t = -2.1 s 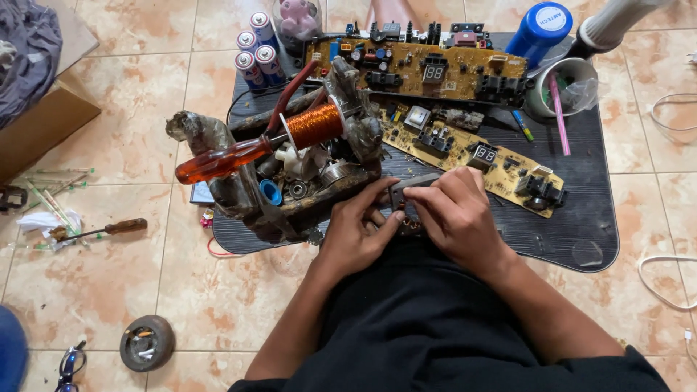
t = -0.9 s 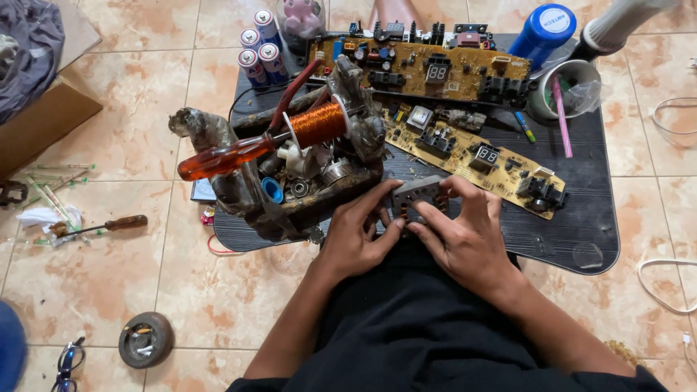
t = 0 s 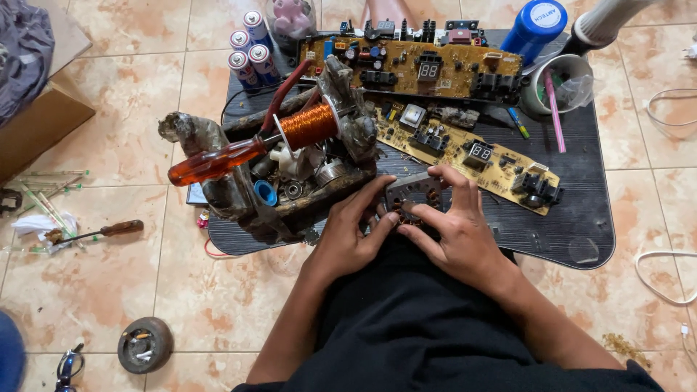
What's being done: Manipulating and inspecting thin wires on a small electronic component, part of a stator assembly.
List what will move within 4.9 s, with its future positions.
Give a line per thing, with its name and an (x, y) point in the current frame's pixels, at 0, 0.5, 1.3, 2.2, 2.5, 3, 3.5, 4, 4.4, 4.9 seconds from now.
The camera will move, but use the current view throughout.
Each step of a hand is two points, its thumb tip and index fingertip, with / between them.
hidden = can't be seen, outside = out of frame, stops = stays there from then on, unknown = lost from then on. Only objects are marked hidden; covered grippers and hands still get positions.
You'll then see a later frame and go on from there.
small square stator with copper coils: (414, 199) (412, 203) (407, 203) (412, 204) (415, 207) (416, 206) (421, 198) (422, 189) (373, 181) (373, 181)
left hand: (393, 216)/(393, 175) (394, 215)/(393, 176) (396, 214)/(393, 177) (400, 214)/(403, 175) (401, 211)/(403, 181) (404, 217)/(398, 175) (409, 214)/(404, 170) (396, 217)/(396, 167) (319, 243)/(315, 226) (279, 218)/(193, 202)
right hand: (398, 226)/(406, 208) (414, 210)/(414, 204) (395, 209)/(399, 206) (400, 187)/(400, 184) (405, 187)/(407, 186) (409, 184)/(416, 178) (413, 184)/(419, 178) (405, 168)/(408, 164) (383, 158)/(383, 144) (336, 177)/(352, 103)

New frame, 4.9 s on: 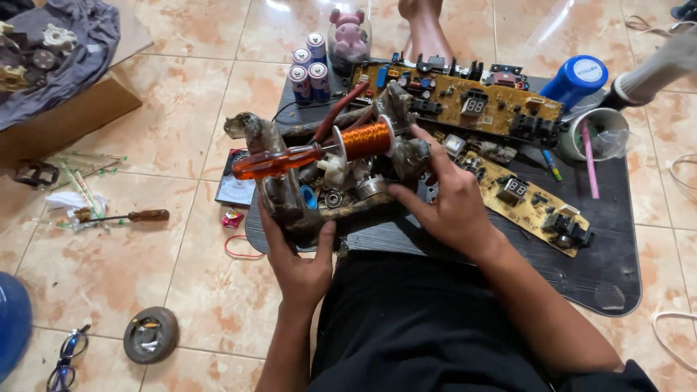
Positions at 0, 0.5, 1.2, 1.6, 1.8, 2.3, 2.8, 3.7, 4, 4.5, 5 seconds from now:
small square stator with copper coils: (429, 191) (429, 191) (429, 191) (429, 191) (429, 191) (429, 191) (459, 218) (451, 230) stops
tool caddy with copper wire spool and screwdriver: (333, 174) (334, 173) (333, 175) (310, 161) stops
left hand: (328, 222)/(257, 195) (326, 220)/(257, 190) (325, 223)/(257, 197) (317, 225)/(230, 211) (308, 214)/(236, 196) (317, 234)/(230, 239) (431, 221)/(421, 194) (423, 210)/(432, 197) (425, 231)/(429, 212) (426, 227)/(434, 193) (426, 228)/(432, 198)
right hand: (389, 190)/(416, 126) (396, 176)/(412, 129) (397, 185)/(417, 142) (390, 168)/(410, 119) (376, 168)/(388, 122) (415, 181)/(438, 119) (442, 240)/(454, 182) (430, 205)/(416, 184) (417, 200)/(406, 195) (454, 215)/(446, 207) (459, 221)/(455, 213)

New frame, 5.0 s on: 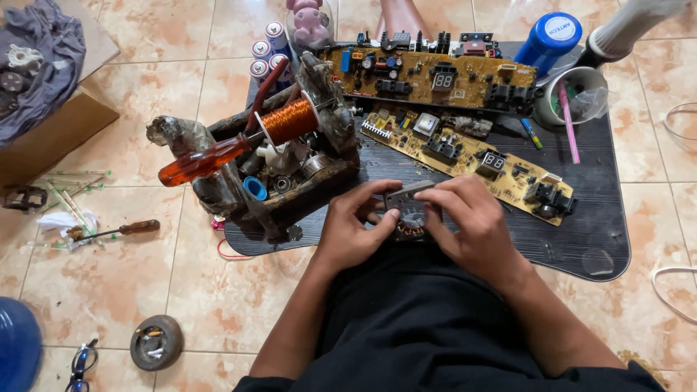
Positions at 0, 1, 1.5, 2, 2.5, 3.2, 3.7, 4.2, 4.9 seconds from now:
small square stator with copper coils: (411, 211) (397, 209) (400, 209) (404, 208) (412, 205) (414, 206) (405, 208) stops
left hand: (396, 213)/(399, 182) (383, 206)/(381, 173) (378, 212)/(385, 173) (385, 222)/(385, 159) (391, 225)/(381, 175) (391, 220)/(390, 180) (390, 223)/(389, 184) stops
right hand: (425, 203)/(420, 195) (402, 225)/(398, 205) (396, 220)/(399, 205) (392, 227)/(395, 204) (397, 227)/(405, 204) (408, 222)/(407, 207) (416, 207)/(418, 205) (412, 208)/(414, 205) (393, 208)/(397, 207)

